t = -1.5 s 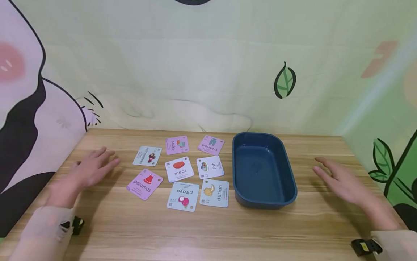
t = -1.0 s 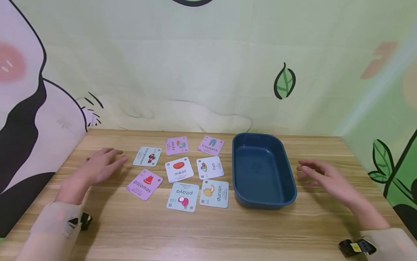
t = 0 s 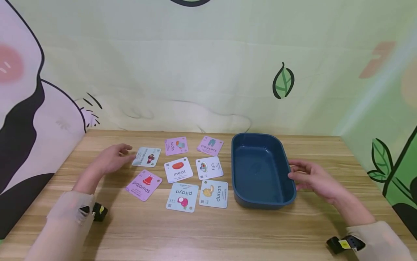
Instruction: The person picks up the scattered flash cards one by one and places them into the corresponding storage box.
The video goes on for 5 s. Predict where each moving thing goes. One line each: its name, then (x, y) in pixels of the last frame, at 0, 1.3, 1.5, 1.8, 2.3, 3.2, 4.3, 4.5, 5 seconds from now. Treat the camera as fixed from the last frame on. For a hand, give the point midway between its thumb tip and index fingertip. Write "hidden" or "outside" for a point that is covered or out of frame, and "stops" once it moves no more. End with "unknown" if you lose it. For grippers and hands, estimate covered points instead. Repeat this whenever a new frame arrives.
light blue mangosteen flash card: (147, 157) (147, 157) (146, 157) (146, 160) (145, 160) (147, 149) (166, 146) (173, 148) (186, 153)
left hand: (138, 150) (147, 149) (146, 150) (144, 151) (141, 151) (139, 143) (155, 141) (161, 142) (173, 147)

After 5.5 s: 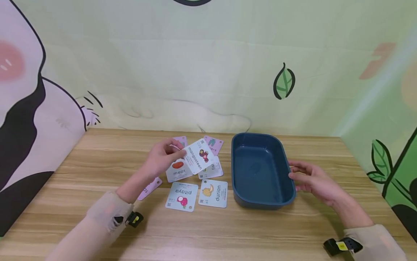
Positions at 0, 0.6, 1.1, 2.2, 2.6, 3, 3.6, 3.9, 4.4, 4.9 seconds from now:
light blue mangosteen flash card: (199, 157) (215, 161) (229, 165) (249, 179) (249, 184) stops
left hand: (184, 149) (199, 154) (210, 157) (237, 167) (235, 164) (229, 166) (205, 164) (190, 161) (168, 160) (153, 165)

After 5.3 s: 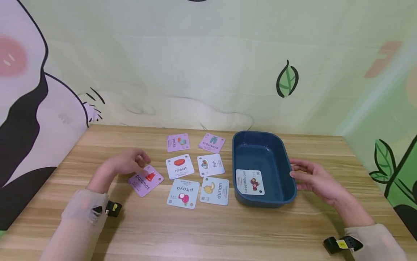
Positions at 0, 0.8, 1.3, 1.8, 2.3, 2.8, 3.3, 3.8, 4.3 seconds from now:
pink pajamas flash card: (146, 181) (146, 180) (146, 181) (146, 182) (150, 174) (162, 163) (178, 155) (192, 156) (204, 159)
left hand: (151, 166) (151, 168) (149, 167) (149, 167) (149, 160) (154, 151) (167, 147) (179, 149) (189, 152)

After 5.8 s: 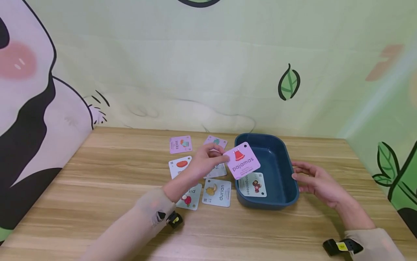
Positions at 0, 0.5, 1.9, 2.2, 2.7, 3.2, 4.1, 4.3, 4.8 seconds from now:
pink pajamas flash card: (242, 160) (252, 168) (255, 177) stops
left hand: (224, 154) (234, 159) (226, 156) (216, 153) (200, 148) (192, 144) (179, 145) (179, 146) (175, 145)

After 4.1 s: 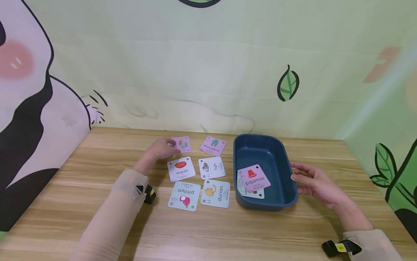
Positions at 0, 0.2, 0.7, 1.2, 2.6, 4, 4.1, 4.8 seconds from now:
pink socks flash card: (180, 145) (180, 146) (178, 149) (178, 149) (174, 149) (170, 147) (169, 147) (170, 144)
left hand: (178, 146) (177, 147) (173, 146) (173, 145) (169, 148) (164, 142) stops

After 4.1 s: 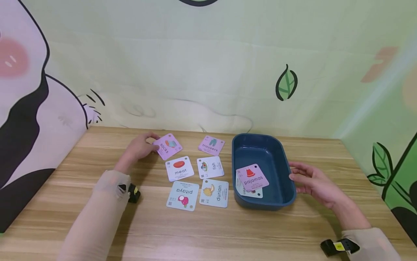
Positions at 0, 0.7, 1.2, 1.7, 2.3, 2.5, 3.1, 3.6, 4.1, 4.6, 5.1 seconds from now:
pink socks flash card: (167, 146) (169, 143) (177, 143) (190, 146) (202, 148) (206, 149) (226, 155) (242, 159) (249, 162) (249, 164) (250, 170)
left hand: (160, 142) (162, 139) (169, 139) (180, 141) (191, 143) (195, 144) (212, 148) (227, 152) (235, 153) (238, 155) (233, 150)

